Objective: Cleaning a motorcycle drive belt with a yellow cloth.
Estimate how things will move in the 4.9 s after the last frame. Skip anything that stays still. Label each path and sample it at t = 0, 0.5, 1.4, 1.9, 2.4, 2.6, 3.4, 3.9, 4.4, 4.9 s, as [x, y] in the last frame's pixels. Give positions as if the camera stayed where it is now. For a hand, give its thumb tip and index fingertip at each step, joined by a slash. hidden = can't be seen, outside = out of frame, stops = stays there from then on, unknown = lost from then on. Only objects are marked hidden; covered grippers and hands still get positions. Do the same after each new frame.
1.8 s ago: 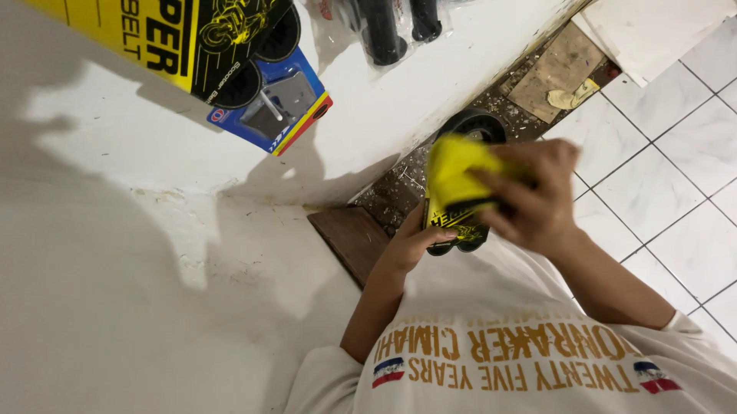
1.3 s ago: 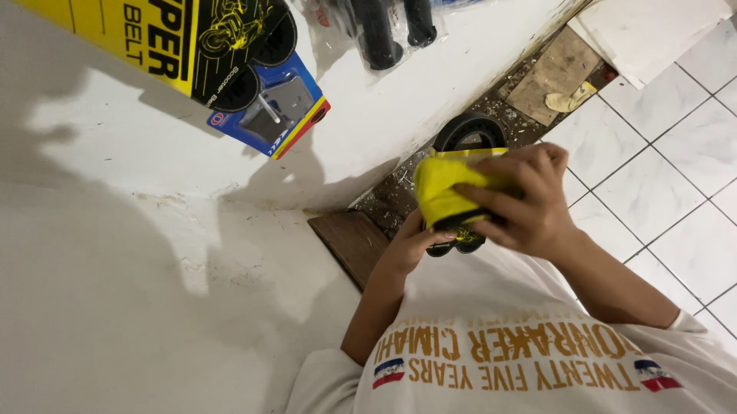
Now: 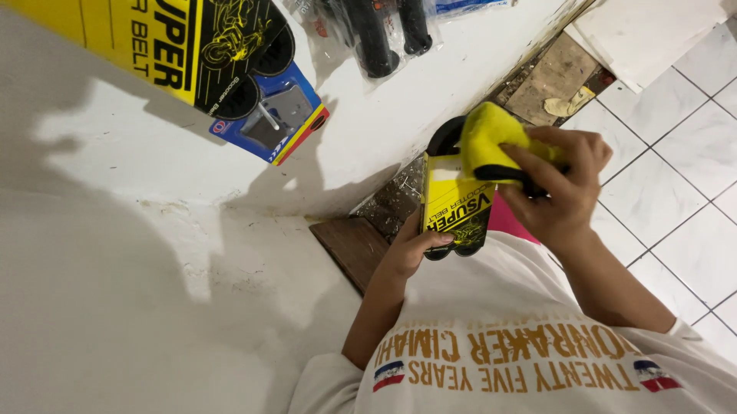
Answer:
black drive belt in yellow sleeve: [458, 191] [448, 186] [441, 182] [436, 181] [431, 179] [428, 178] [441, 180] [445, 181] [452, 180] [455, 180]
yellow cloth with black edge: [497, 145] [484, 172] [487, 187] [479, 205] [473, 219] [467, 229] [453, 235] [446, 241] [440, 226] [439, 223]
left hand: [445, 238]/[450, 201] [437, 232]/[442, 195] [427, 227]/[432, 190] [424, 221]/[431, 188] [417, 221]/[429, 191] [415, 219]/[426, 188] [418, 213]/[435, 189] [402, 200]/[441, 196] [409, 202]/[439, 190] [414, 208]/[440, 196]
right hand: [488, 189]/[498, 158] [488, 208]/[490, 172] [505, 208]/[493, 175] [502, 217]/[486, 188] [500, 229]/[485, 202] [496, 245]/[477, 223] [484, 242]/[463, 215] [481, 248]/[457, 218] [465, 242]/[453, 210] [458, 239]/[447, 207]

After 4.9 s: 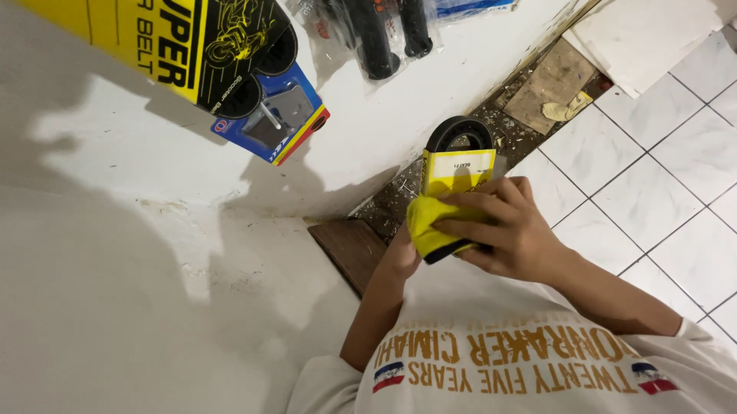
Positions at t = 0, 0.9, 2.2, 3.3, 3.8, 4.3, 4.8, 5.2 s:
black drive belt in yellow sleeve: [456, 184] [454, 195] [442, 180] [430, 174] [427, 172] [430, 173] [443, 175] [444, 175]
yellow cloth with black edge: [441, 227] [456, 182] [448, 229] [432, 257] [470, 238] [476, 233] [445, 238] [437, 229]
left hand: [415, 212]/[441, 200] [416, 210]/[444, 198] [399, 199]/[442, 192] [386, 193]/[438, 184] [387, 192]/[430, 179] [390, 192]/[434, 180] [398, 195]/[443, 180] [407, 201]/[436, 181]
right hand: [460, 242]/[449, 211] [463, 227]/[456, 190] [469, 259]/[448, 235] [459, 269]/[436, 249] [493, 253]/[467, 231] [497, 250]/[474, 228] [470, 253]/[447, 229] [467, 243]/[449, 220]

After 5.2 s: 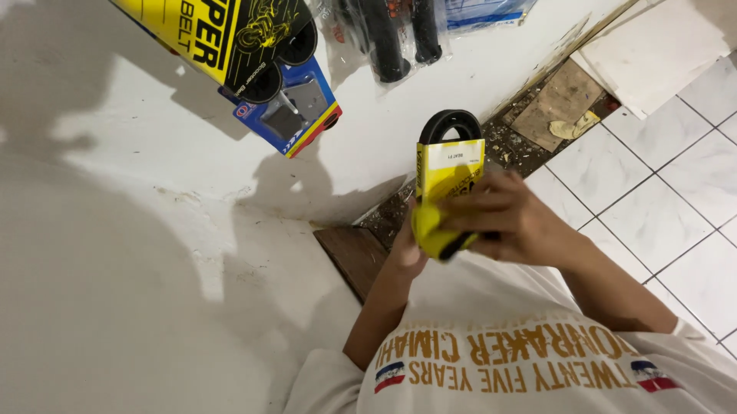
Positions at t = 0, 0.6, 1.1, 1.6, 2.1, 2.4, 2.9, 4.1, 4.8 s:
black drive belt in yellow sleeve: [449, 181] [449, 182] [443, 182] [442, 179] [452, 189] [456, 191] [460, 200] [454, 197] [454, 203]
yellow cloth with black edge: [441, 229] [457, 184] [457, 216] [432, 238] [449, 182] [441, 201] [483, 156] [495, 157] [475, 160]
left hand: [412, 204]/[440, 186] [411, 202]/[443, 188] [405, 201]/[441, 187] [406, 201]/[440, 185] [418, 207]/[446, 196] [422, 210]/[448, 198] [427, 213]/[456, 202] [418, 216]/[445, 202] [419, 218]/[450, 208]
right hand: [469, 244]/[453, 221] [472, 223]/[461, 194] [469, 235]/[459, 204] [458, 242]/[442, 216] [464, 215]/[453, 187] [464, 221]/[453, 197] [489, 195]/[485, 160] [496, 192]/[496, 159] [484, 200]/[479, 168]

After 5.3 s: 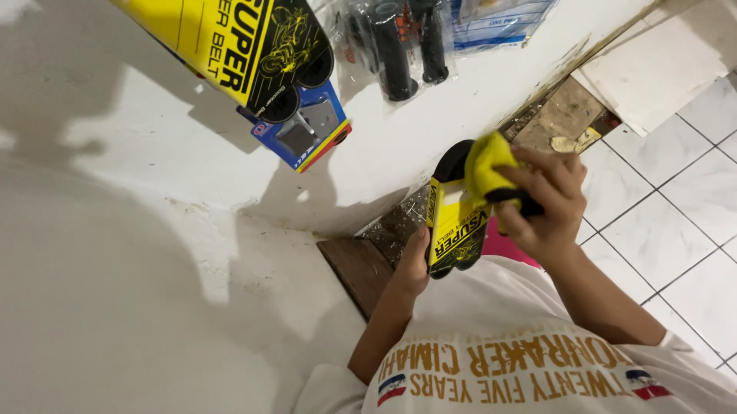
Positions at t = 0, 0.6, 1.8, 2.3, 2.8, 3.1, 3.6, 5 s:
black drive belt in yellow sleeve: [457, 212] [461, 205] [457, 213] [459, 216] [440, 203] [431, 202] [418, 193] [447, 206]
yellow cloth with black edge: [493, 171] [452, 213] [502, 163] [485, 167] [479, 184] [476, 191] [441, 209] [480, 171]
left hand: [422, 226]/[453, 217] [427, 225]/[454, 221] [417, 226]/[451, 219] [424, 226]/[457, 225] [403, 216]/[438, 205] [393, 213]/[428, 204] [381, 207]/[411, 193] [410, 213]/[437, 208]
right hand: [495, 204]/[496, 172] [468, 230]/[467, 199] [508, 193]/[509, 160] [494, 201]/[493, 169] [495, 208]/[496, 177] [489, 213]/[483, 181] [462, 219]/[450, 195] [487, 207]/[477, 183]

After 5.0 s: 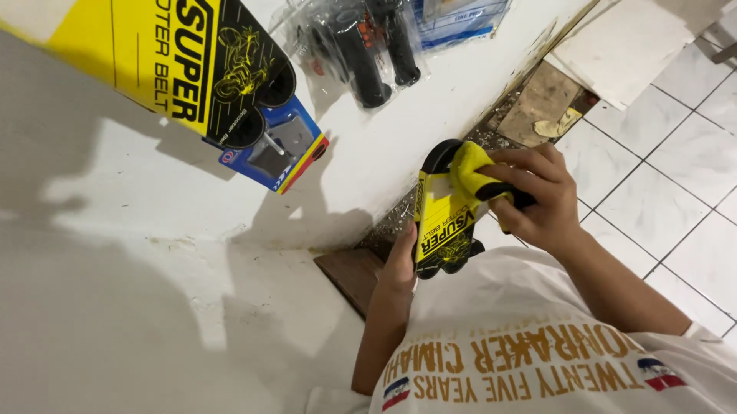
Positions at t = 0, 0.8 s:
black drive belt in yellow sleeve: [446, 210] [424, 199]
yellow cloth with black edge: [477, 174] [448, 231]
left hand: [410, 224]/[436, 214] [388, 217]/[427, 210]
right hand: [489, 210]/[476, 187] [472, 248]/[453, 229]

